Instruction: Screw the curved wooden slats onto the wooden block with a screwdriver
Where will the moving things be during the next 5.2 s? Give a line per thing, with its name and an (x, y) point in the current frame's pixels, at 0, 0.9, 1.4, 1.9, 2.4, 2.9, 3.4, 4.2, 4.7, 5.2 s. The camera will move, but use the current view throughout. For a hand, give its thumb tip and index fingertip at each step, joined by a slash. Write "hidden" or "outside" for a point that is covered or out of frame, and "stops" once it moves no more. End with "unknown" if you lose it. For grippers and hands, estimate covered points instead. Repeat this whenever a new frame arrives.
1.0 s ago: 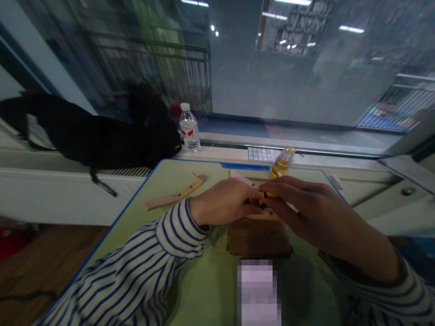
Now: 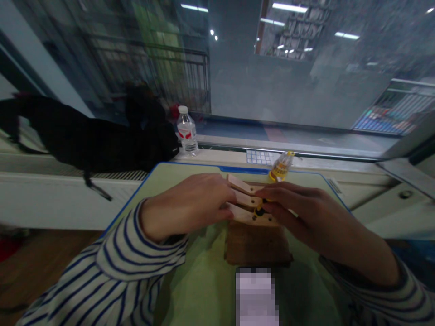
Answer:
left hand: (233, 211)/(241, 209) (229, 211)/(223, 214) (231, 211)/(231, 214) (228, 210)/(224, 213) (229, 211)/(222, 214) (232, 211)/(229, 210) (233, 210)/(233, 213) (232, 207)/(226, 213) (229, 207)/(225, 211) (230, 210)/(233, 210)
right hand: (270, 208)/(253, 196) (276, 209)/(254, 192) (274, 209)/(257, 193) (271, 211)/(256, 196) (271, 212)/(250, 194) (271, 210)/(253, 198) (269, 211)/(257, 200) (272, 211)/(255, 199) (267, 212)/(265, 200) (269, 211)/(250, 189)

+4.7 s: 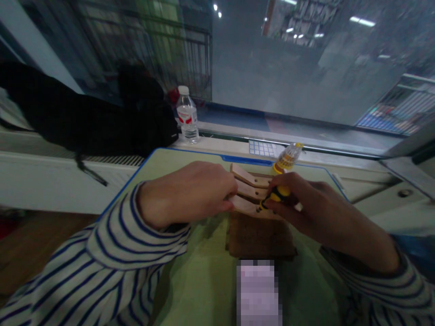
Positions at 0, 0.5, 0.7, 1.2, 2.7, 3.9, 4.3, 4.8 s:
left hand: (233, 198)/(227, 202) (233, 201)/(236, 201) stops
right hand: (274, 205)/(272, 192) (276, 204)/(257, 180) (277, 201)/(261, 183) (269, 204)/(264, 186) (276, 204)/(253, 179) (272, 206)/(256, 185) (275, 201)/(266, 183) (271, 202)/(268, 183)

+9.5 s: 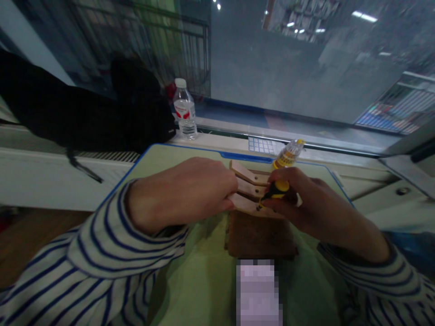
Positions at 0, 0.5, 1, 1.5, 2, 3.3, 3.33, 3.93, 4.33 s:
left hand: (231, 196)/(232, 199) (237, 198)/(240, 195) (233, 195)/(227, 198) (238, 195)/(248, 197) (239, 198)/(246, 198) (231, 197)/(229, 198) (231, 197)/(228, 198) unknown
right hand: (272, 202)/(268, 186) (274, 202)/(260, 180) (275, 201)/(269, 185) (268, 200)/(267, 182) (277, 202)/(255, 177) (279, 202)/(257, 181) (278, 202)/(257, 182) (271, 202)/(269, 185) (271, 198)/(258, 179)

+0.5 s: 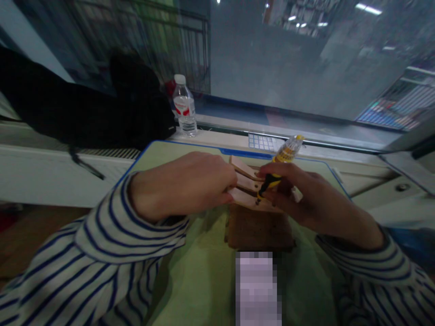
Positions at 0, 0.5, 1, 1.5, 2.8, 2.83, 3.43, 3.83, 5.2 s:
left hand: (236, 192)/(239, 190) (233, 189)/(227, 192) (237, 189)/(247, 191) (238, 192)/(245, 192) (231, 191)/(228, 192) (230, 192)/(227, 192) unknown
right hand: (272, 196)/(258, 174) (273, 195)/(268, 179) (267, 193)/(265, 176) (275, 195)/(253, 171) (276, 196)/(255, 175) (276, 196)/(255, 176) (270, 196)/(267, 180) (269, 192)/(256, 174) (271, 194)/(260, 172)

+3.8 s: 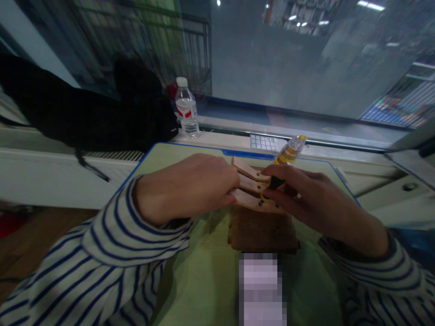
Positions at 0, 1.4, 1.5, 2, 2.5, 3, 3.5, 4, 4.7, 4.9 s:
right hand: (273, 193)/(259, 175) (275, 195)/(263, 173) (279, 197)/(260, 172) (277, 196)/(268, 181) (273, 192)/(263, 170) (278, 196)/(263, 177) (269, 196)/(266, 176) (281, 195)/(261, 171) (277, 193)/(263, 169) (284, 195)/(260, 170)

